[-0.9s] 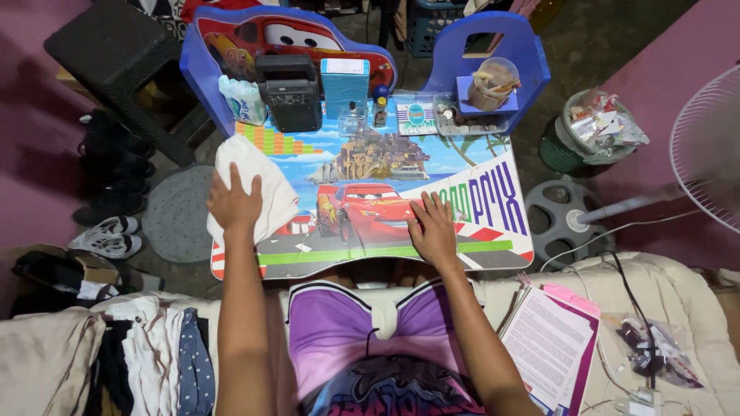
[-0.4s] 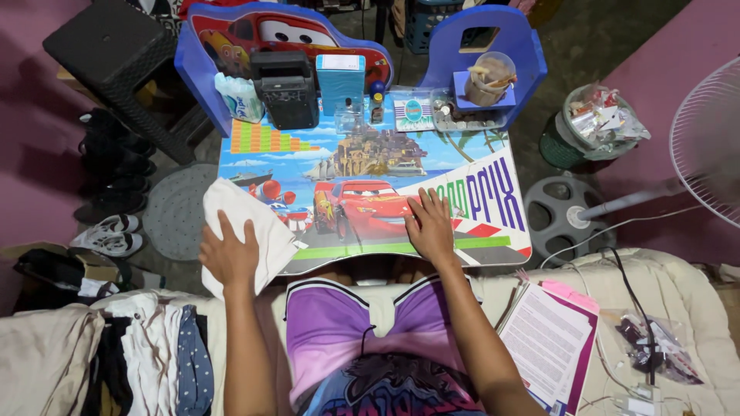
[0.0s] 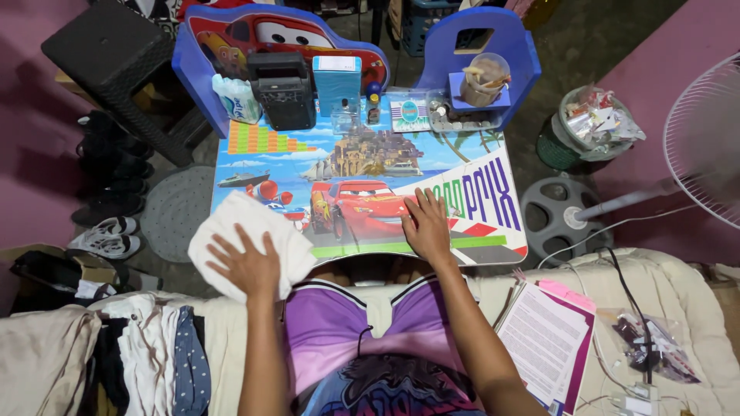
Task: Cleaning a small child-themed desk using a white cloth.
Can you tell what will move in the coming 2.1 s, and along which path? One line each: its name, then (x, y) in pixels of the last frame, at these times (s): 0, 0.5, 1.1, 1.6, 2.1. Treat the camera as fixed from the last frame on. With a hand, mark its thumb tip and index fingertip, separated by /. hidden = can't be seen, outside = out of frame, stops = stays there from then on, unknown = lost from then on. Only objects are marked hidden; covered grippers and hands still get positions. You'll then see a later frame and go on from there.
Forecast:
white cloth: (251, 246) (341, 223) (394, 217) (393, 217) (438, 203)
left hand: (265, 234)/(233, 224) (363, 219)/(342, 195) (388, 193)/(381, 177) (354, 202)/(344, 187) (356, 205)/(349, 192)
right hand: (403, 214)/(406, 198) (403, 214)/(407, 199) (426, 201)/(425, 189) (357, 220)/(368, 189) (402, 199)/(419, 171)

